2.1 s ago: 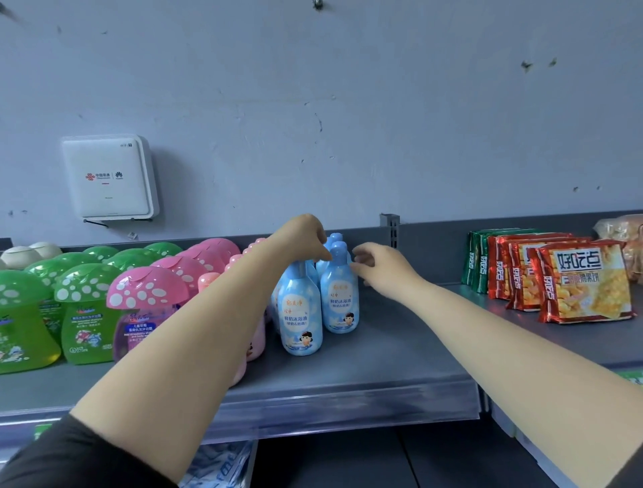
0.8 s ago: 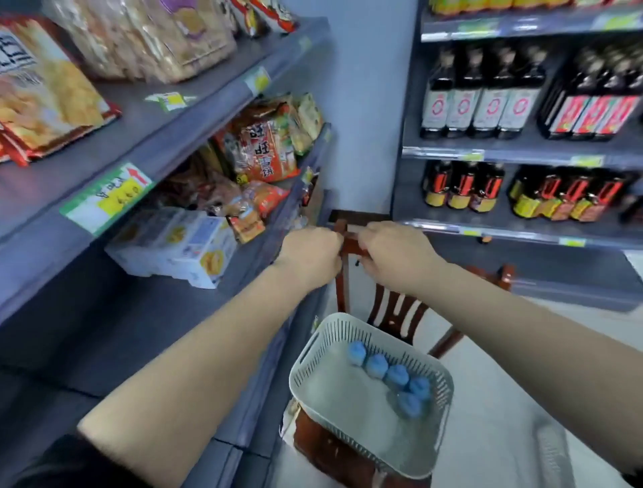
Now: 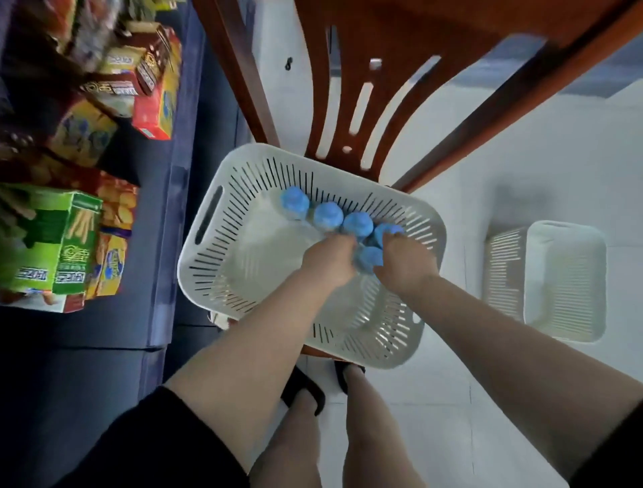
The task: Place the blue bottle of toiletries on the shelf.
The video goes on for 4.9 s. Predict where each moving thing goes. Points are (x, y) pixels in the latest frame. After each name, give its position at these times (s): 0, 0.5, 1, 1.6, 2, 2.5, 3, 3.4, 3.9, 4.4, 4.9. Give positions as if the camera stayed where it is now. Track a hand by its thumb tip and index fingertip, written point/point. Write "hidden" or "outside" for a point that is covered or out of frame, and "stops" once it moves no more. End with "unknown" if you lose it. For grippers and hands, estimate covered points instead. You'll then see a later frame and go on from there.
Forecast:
light blue toiletry bottle: (368, 259) (364, 259) (338, 231) hidden hidden hidden hidden hidden hidden hidden hidden
left hand: (356, 256)/(354, 247) (360, 265)/(358, 254) (336, 247)/(326, 205) unknown
right hand: (379, 260)/(386, 247) (377, 256)/(374, 246) (330, 210)/(347, 200) unknown

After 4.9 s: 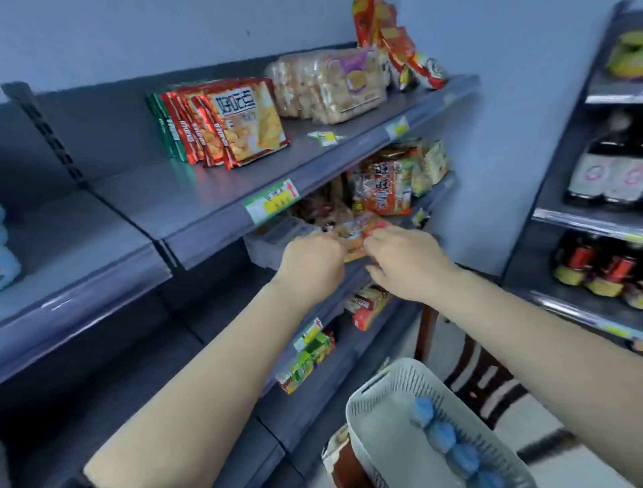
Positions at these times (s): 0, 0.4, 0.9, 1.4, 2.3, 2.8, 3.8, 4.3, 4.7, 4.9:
light blue toiletry bottle: (422, 411) (422, 411) (422, 411) (426, 411) (397, 316) (282, 187) outside (11, 152) (18, 164) (10, 159)
left hand: (334, 251)/(338, 244) (414, 325)/(414, 321) (420, 400)/(425, 386) (424, 417)/(427, 398) (395, 316)/(396, 303) (281, 172)/(281, 154) outside outside outside outside
right hand: (365, 256)/(368, 247) (440, 334)/(442, 325) (437, 405)/(441, 395) (424, 405)/(432, 398) (390, 305)/(397, 295) (268, 143)/(266, 135) outside outside outside outside

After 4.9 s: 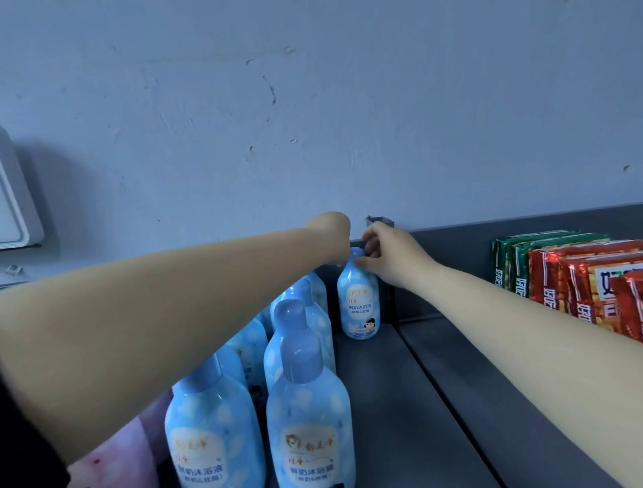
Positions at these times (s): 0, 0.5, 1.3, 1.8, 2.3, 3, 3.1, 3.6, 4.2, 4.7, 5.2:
light blue toiletry bottle: (359, 296) (369, 332) stops
light blue toiletry bottle: hidden hidden hidden hidden hidden hidden hidden hidden hidden (488, 373) (376, 302)
left hand: (334, 254)/(333, 255) (503, 260)/(488, 259) unknown
right hand: (350, 256)/(360, 238) (587, 264)/(600, 253) unknown

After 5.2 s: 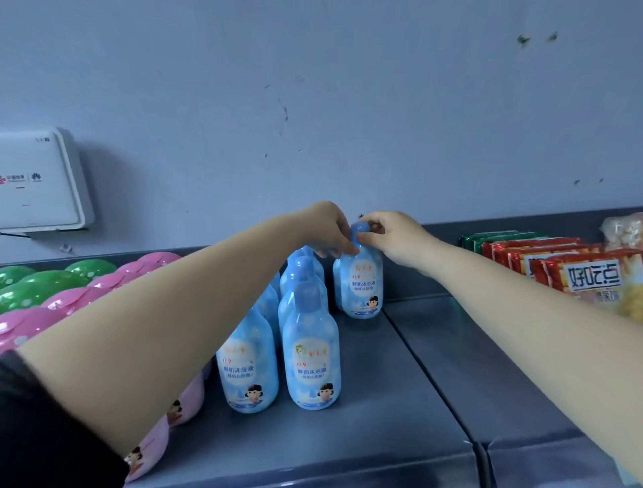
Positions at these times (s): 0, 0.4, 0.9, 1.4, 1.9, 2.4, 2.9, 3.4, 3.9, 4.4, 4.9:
light blue toiletry bottle: (361, 275) (352, 278) (353, 287) (353, 288) (358, 285) stops
left hand: (358, 250)/(350, 245) (346, 256)/(341, 253) (346, 265)/(341, 264) (339, 253)/(330, 253) (395, 228)/(386, 228) (629, 326)/(610, 321) outside unknown
right hand: (355, 232)/(352, 228) (347, 241)/(342, 238) (349, 254)/(343, 248) (351, 254)/(353, 235) (417, 245)/(425, 231) outside unknown

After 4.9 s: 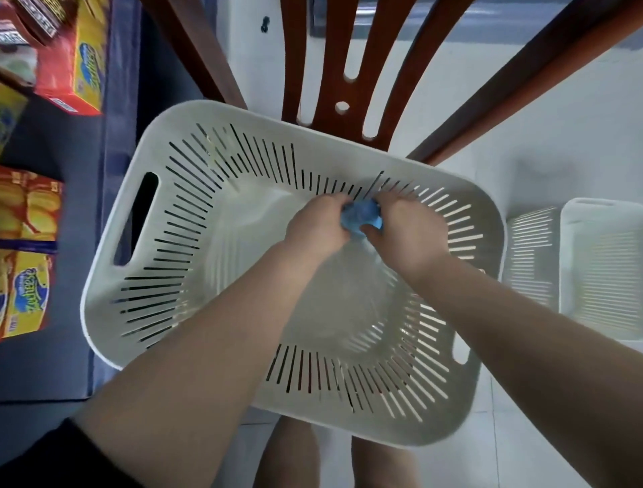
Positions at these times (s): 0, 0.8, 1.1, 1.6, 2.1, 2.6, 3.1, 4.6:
light blue toiletry bottle: (359, 216) (336, 165) hidden hidden hidden hidden hidden hidden
left hand: (346, 226)/(350, 208) (331, 188)/(320, 129) unknown
right hand: (368, 217)/(374, 202) (322, 134)/(342, 100) unknown

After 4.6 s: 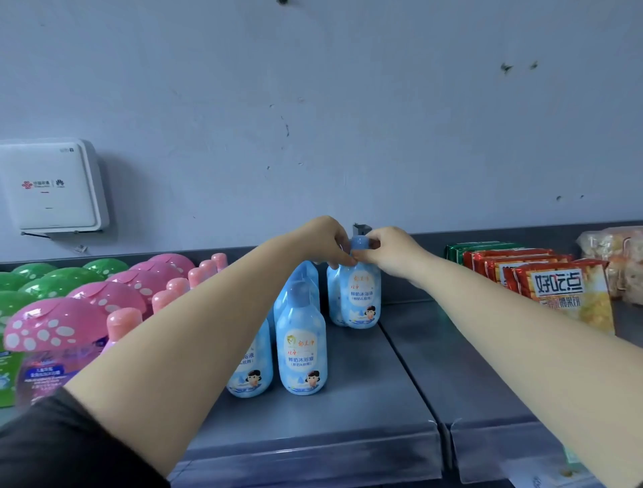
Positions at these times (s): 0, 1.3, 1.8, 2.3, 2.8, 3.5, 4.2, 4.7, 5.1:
light blue toiletry bottle: (360, 286) (361, 299) stops
left hand: (354, 264)/(347, 260) (469, 278)/(456, 282) outside outside unknown
right hand: (347, 253)/(357, 257) (501, 277)/(511, 270) outside unknown

